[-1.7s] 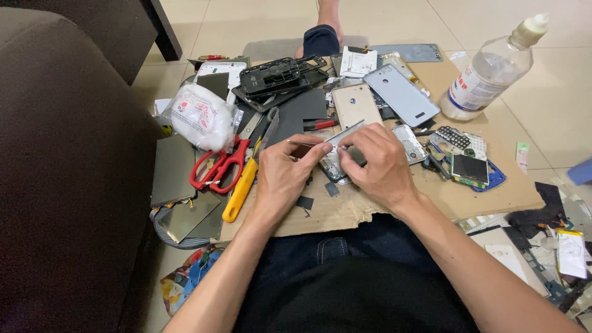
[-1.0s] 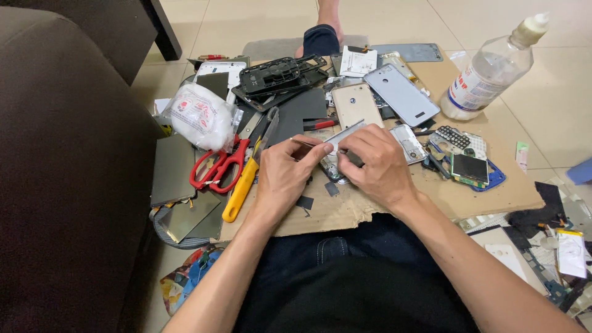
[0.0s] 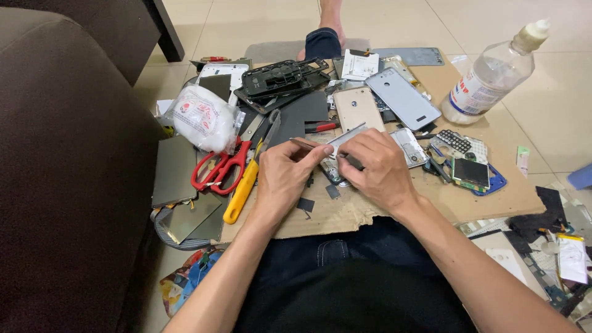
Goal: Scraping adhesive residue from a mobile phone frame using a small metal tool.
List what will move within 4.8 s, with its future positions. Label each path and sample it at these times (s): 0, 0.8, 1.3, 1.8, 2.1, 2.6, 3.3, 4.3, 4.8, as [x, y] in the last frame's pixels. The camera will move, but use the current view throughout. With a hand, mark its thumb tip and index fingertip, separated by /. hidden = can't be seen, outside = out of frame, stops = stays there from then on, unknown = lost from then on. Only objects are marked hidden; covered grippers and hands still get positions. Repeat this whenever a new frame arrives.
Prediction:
small metal tweezers: [308, 145] [303, 142] [298, 141] [295, 141] [296, 141] [294, 140] [294, 138] stops
left hand: [328, 149]/[323, 148] [322, 141]/[315, 148] [313, 139]/[313, 143] [309, 139]/[312, 140] [310, 141]/[312, 143] [308, 139]/[310, 139] [310, 142]/[310, 145] [305, 136]/[307, 140] [303, 132]/[304, 138]
right hand: [337, 155]/[338, 152] [396, 110]/[392, 122] [383, 111]/[374, 95] [375, 117]/[378, 118] [369, 137]/[378, 134] [376, 125]/[375, 126] [350, 147]/[339, 135] [362, 132]/[349, 121] [350, 111]/[344, 97]

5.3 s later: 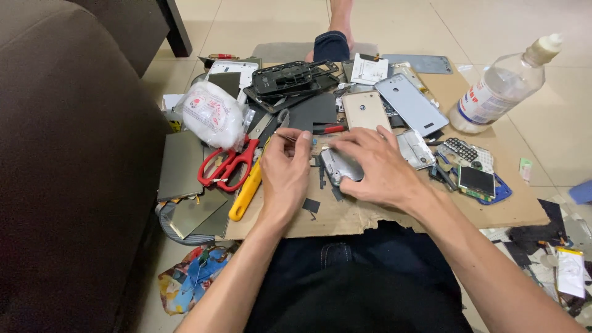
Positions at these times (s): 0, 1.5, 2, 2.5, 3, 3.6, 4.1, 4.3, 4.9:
small metal tweezers: [291, 140] [319, 167] [330, 159] [337, 150] [331, 152] [327, 162] [325, 153] [324, 159] [324, 163]
left hand: [302, 134]/[305, 139] [327, 161]/[325, 170] [330, 164]/[325, 161] [333, 153]/[330, 148] [332, 158]/[328, 147] [329, 168]/[328, 166] [328, 160]/[325, 159] [331, 166]/[326, 164] [322, 162]/[323, 167]
right hand: [346, 184]/[332, 145] [334, 169]/[339, 138] stops

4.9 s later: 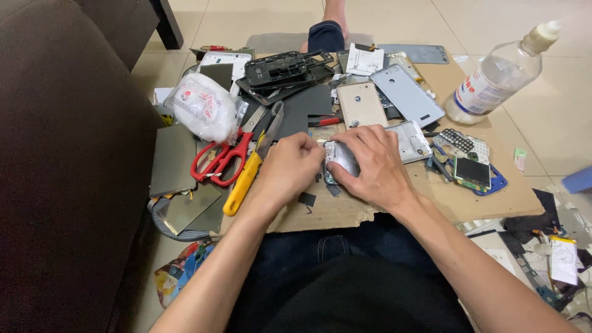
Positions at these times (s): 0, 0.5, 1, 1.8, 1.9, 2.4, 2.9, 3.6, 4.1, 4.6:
small metal tweezers: [320, 155] hidden hidden hidden hidden hidden [320, 152] [322, 157] [333, 149] [329, 152]
left hand: [318, 154]/[319, 159] [325, 157]/[331, 165] [327, 158]/[334, 172] [329, 154]/[338, 169] [328, 147]/[335, 160] [331, 150]/[327, 153] [324, 154]/[326, 149] [329, 155]/[323, 162] [333, 152]/[327, 148] [321, 156]/[325, 147]
right hand: [329, 166]/[333, 139] [328, 159]/[337, 127] [334, 157]/[336, 125] [335, 157]/[339, 126] [335, 158]/[338, 126] [335, 159]/[338, 126] [328, 157]/[338, 126] [328, 158]/[337, 126] [332, 158]/[336, 126] [323, 165]/[332, 133]

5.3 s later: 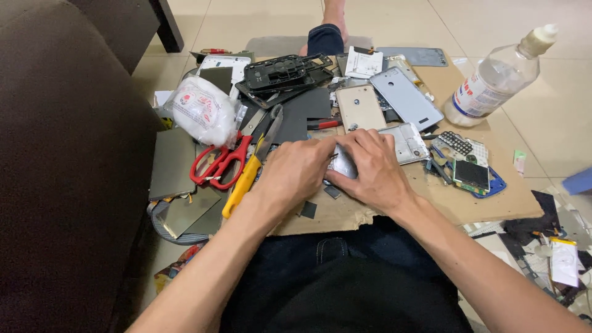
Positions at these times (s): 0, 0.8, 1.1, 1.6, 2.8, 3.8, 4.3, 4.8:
small metal tweezers: [330, 156] [330, 153] [331, 155] [331, 157] [320, 162] [310, 163] [309, 164] [327, 163]
silver phone frame with dark rim: [343, 162] [341, 165] [343, 166] [343, 164] [343, 165] [357, 167] [352, 173] [350, 183]
left hand: [322, 151]/[328, 153] [321, 156]/[325, 151] [320, 157]/[326, 156] [320, 154]/[324, 157] [322, 167]/[323, 168] [322, 157]/[323, 154] [326, 159]/[323, 150] [334, 167]/[329, 170]
right hand: [324, 174]/[332, 141] [323, 175]/[330, 143] [323, 175]/[330, 143] [324, 176]/[330, 142] [321, 177]/[329, 144] [348, 146]/[353, 138] [352, 155]/[336, 150] [359, 163]/[347, 154]

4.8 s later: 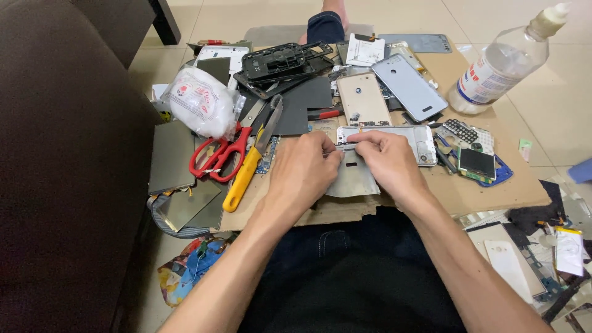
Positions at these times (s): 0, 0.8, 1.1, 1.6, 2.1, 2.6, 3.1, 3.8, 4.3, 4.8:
small metal tweezers: [328, 153] [328, 154] [327, 157] [331, 161] [329, 157] [330, 159] [338, 165] [322, 155] [321, 154] [315, 150]
left hand: [336, 156]/[331, 159] [336, 154]/[334, 159] [337, 157]/[336, 161] [342, 161]/[342, 162] [339, 157]/[335, 159] [340, 157]/[340, 160] [352, 164]/[352, 167] [332, 154]/[332, 155] [333, 155]/[328, 153] [326, 151]/[321, 147]
right hand: [362, 152]/[349, 143] [364, 150]/[349, 142] [362, 150]/[349, 142] [366, 149]/[348, 141] [366, 148]/[347, 140] [368, 147]/[349, 141] [369, 143]/[348, 140] [360, 149]/[357, 134] [362, 136]/[355, 145] [372, 87]/[372, 83]

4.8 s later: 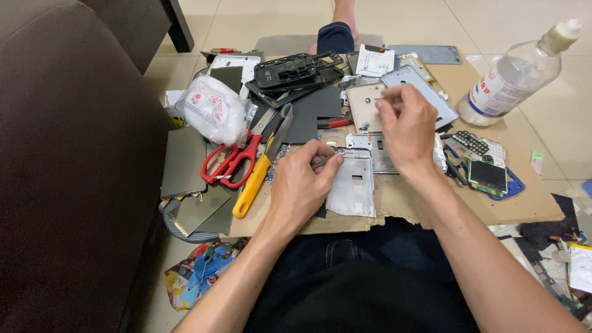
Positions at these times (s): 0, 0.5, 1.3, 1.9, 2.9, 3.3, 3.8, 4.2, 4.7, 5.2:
silver phone frame with dark rim: [352, 182] [352, 183] [362, 166] [357, 170] stops
right hand: [382, 99]/[382, 96] [357, 181]/[380, 172] [370, 147]/[357, 141] [359, 148]/[352, 148] [354, 148]/[352, 149] stops

